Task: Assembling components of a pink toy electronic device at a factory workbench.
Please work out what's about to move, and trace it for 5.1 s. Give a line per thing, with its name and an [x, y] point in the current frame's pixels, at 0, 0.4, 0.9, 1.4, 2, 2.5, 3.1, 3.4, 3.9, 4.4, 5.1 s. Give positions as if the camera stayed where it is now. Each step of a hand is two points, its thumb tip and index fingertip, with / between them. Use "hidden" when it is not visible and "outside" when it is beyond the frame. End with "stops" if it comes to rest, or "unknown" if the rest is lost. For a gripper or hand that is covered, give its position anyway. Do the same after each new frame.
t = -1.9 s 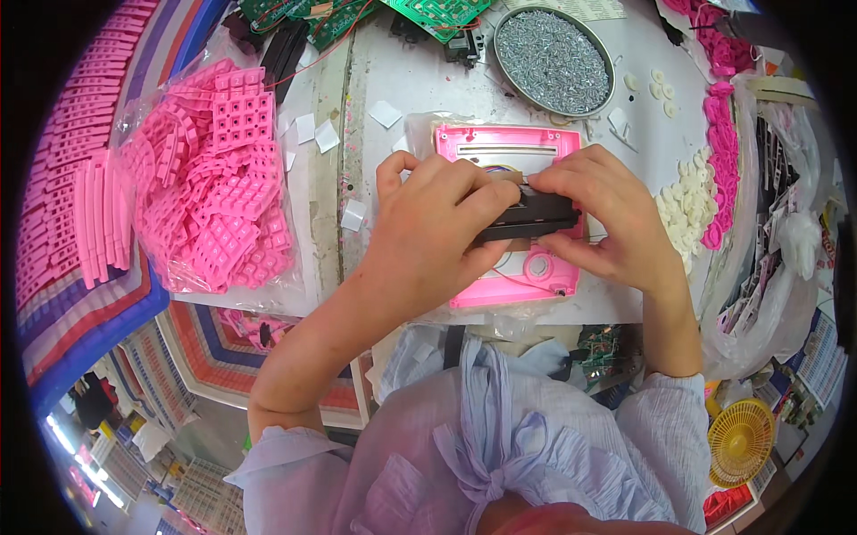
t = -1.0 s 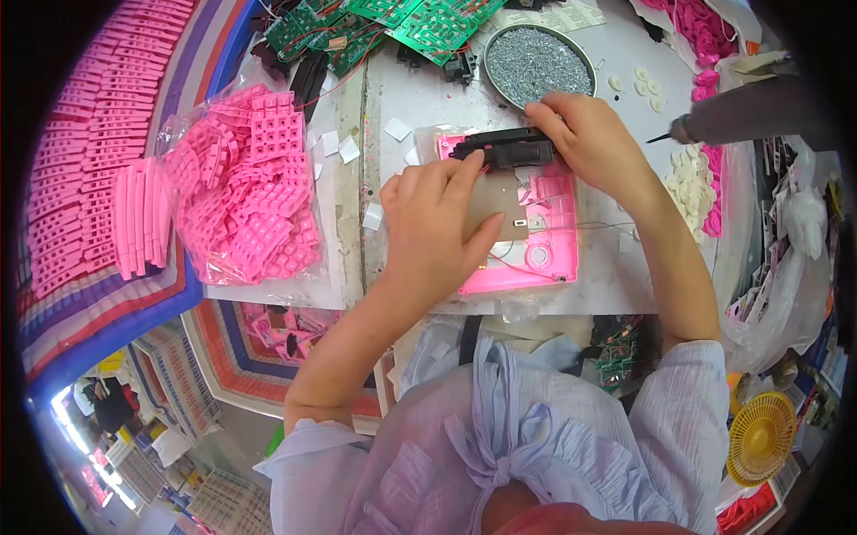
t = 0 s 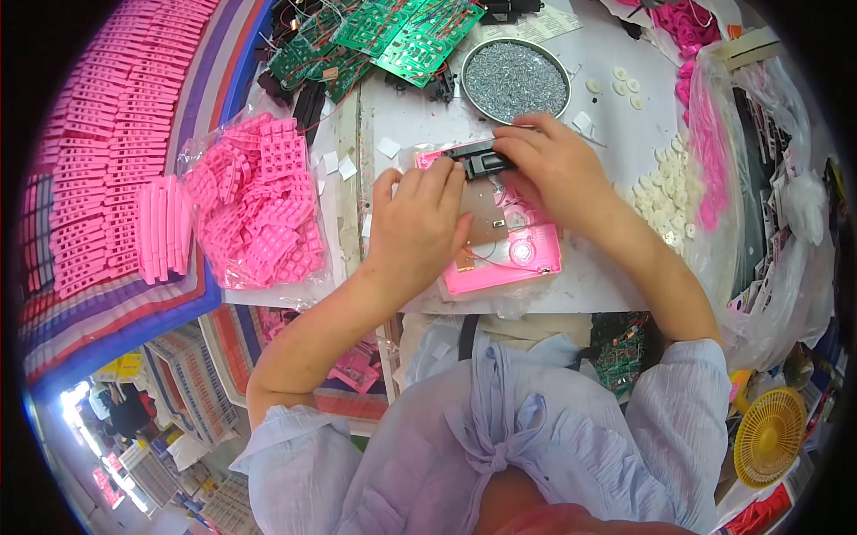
pink toy housing with brown circuit board: [489, 219] [492, 217] [492, 217] [495, 217] [493, 228] [321, 373] [323, 383] [314, 352] hidden hidden hidden
black plastic slot module: [479, 159] [479, 160] [488, 159] [498, 158] [490, 161] [306, 336] hidden hidden hidden hidden hidden
gray electric screwdriver: [684, 3] [718, 5] [708, 92] [685, 120] [550, 55] outside stops
handful of pink round knobs: hidden hidden hidden hidden hidden hidden hidden [646, 55] [646, 102] [634, 104] [634, 104]
pink round knob: hidden hidden hidden hidden hidden hidden hidden hidden hidden [521, 275] [515, 216]
left hand: [464, 216]/[461, 176] [505, 89]/[494, 82] [516, 150]/[508, 145] [509, 171]/[497, 155] [495, 177]/[486, 150] [307, 362]/[296, 346] [304, 373]/[294, 366] [302, 337]/[296, 329] [348, 346]/[341, 342] [524, 293]/[524, 287] [490, 296]/[502, 238]

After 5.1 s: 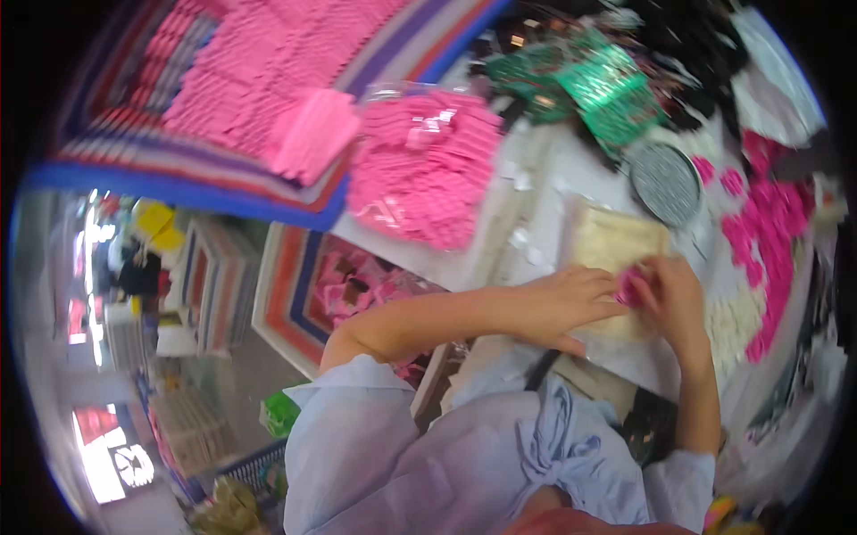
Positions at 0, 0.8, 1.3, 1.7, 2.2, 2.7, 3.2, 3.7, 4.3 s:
pink toy front panel: hidden hidden [486, 225] [536, 243] [554, 257] [549, 257] [588, 240] [617, 240] [630, 231]
Hello Kitty printed card: hidden hidden hidden hidden hidden hidden [818, 322] [607, 266] [596, 250]
left hand: [589, 337]/[621, 295] [267, 78]/[264, 72] [525, 162]/[582, 196] [511, 191]/[540, 195] [528, 231]/[532, 203] [524, 236]/[523, 205] [567, 226]/[527, 157] [589, 248]/[555, 180] [597, 278]/[546, 180]
right hand: [648, 283]/[652, 270] [671, 320]/[673, 310] [752, 293]/[754, 288] [750, 284]/[754, 276] [807, 357]/[811, 353] [800, 367]/[803, 365] unknown

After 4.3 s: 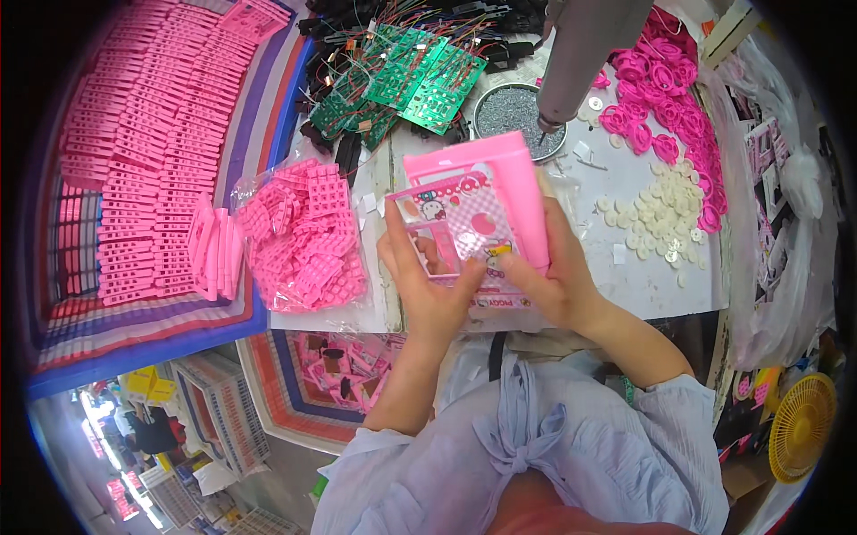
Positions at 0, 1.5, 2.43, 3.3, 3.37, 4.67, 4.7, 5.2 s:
pink toy front panel: [482, 201] [466, 206] [512, 242] [508, 236] [509, 236] [502, 238] stops
left hand: [481, 259]/[384, 204] [407, 227]/[430, 241] [480, 310]/[493, 285] [512, 302]/[522, 260] [512, 301]/[523, 260] [515, 281]/[512, 264] [515, 281]/[512, 264] [510, 129]/[506, 131]
right hand: [505, 263]/[511, 203] [529, 269]/[512, 231] [570, 252]/[547, 216] [627, 206]/[629, 195] [622, 207]/[625, 196] [537, 241]/[544, 235] stops

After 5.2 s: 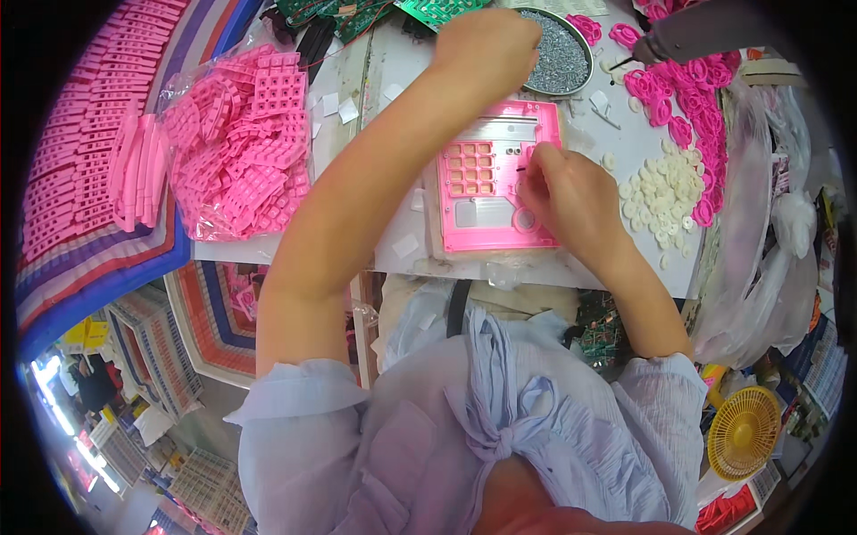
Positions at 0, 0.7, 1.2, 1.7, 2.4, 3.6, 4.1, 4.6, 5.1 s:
gray electric screwdriver: [703, 32] [698, 51] [742, 263] [746, 281] [689, 193] [767, 63] stops
pink button keypad: hidden hidden hidden hidden hidden [388, 184] [463, 216] [469, 169] [471, 174]
left hand: [525, 52]/[516, 53] [545, 112]/[533, 106] [529, 239]/[541, 227] [532, 249]/[545, 238] [504, 234]/[516, 199] [371, 182]/[364, 169] [446, 232]/[445, 193] [382, 118]/[370, 90] outside
right hand: [530, 179]/[544, 175] [691, 53]/outside [716, 305]/[720, 213] [716, 332]/[726, 252] [590, 189]/[588, 148] [624, 159]/[731, 113] [480, 217]/[469, 190] [483, 169]/[485, 127] [462, 264]/[456, 169]

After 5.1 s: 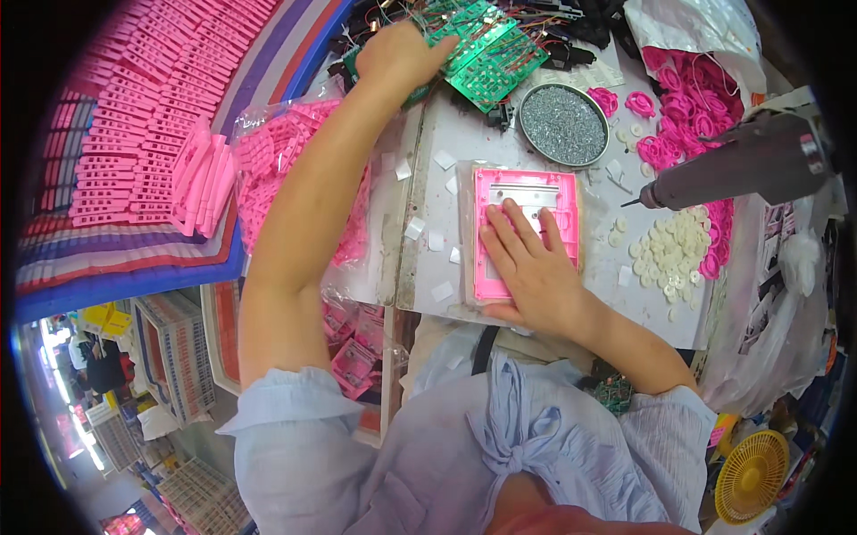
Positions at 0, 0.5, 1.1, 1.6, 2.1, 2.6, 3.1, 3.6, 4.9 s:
brown and green circuit board with wires: hidden hidden outside [454, 164] [429, 193] [431, 193] [470, 220] [557, 345] [503, 224]
left hand: [457, 50]/[420, 57] [450, 33]/[428, 33] [357, 2]/outside [426, 343]/[457, 329] [430, 214]/[436, 177] [410, 206]/[436, 168] [464, 237]/[473, 208] [527, 348]/[535, 333] [496, 306]/[503, 253]
right hand: [491, 311]/[492, 229] [496, 308]/[490, 229] [507, 280]/[501, 226] [499, 150]/[477, 139] [523, 179]/[499, 174] [495, 208]/[471, 209] [584, 218]/[577, 222] [604, 386]/[595, 292] [521, 256]/[514, 219]

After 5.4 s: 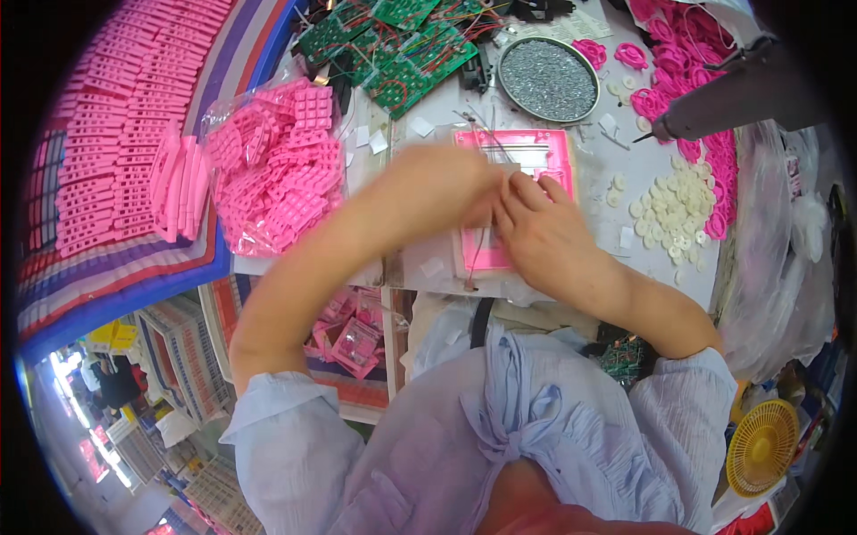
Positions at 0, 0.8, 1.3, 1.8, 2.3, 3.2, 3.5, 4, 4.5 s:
gray electric screwdriver: [734, 96] [734, 96] [734, 96] [734, 96] [734, 96] [453, 79] [584, 37] [674, 186] [687, 181]
brown and green circuit board with wires: [497, 190] [487, 194] [482, 202] [489, 196] [488, 196] [496, 194] stops
left hand: [482, 193]/[484, 177] [539, 66]/[515, 64] [513, 161]/[503, 159] [555, 83]/[540, 78] [503, 181]/[499, 173] [484, 222]/[487, 218] [493, 226]/[491, 224] stops
right hand: [513, 232]/[500, 188] [511, 232]/[499, 189] [510, 233]/[505, 196] [509, 241]/[501, 194] [507, 239]/[499, 193] [455, 79]/outside [483, 81]/[449, 35] [557, 204]/[547, 160] [565, 190]/[555, 133]

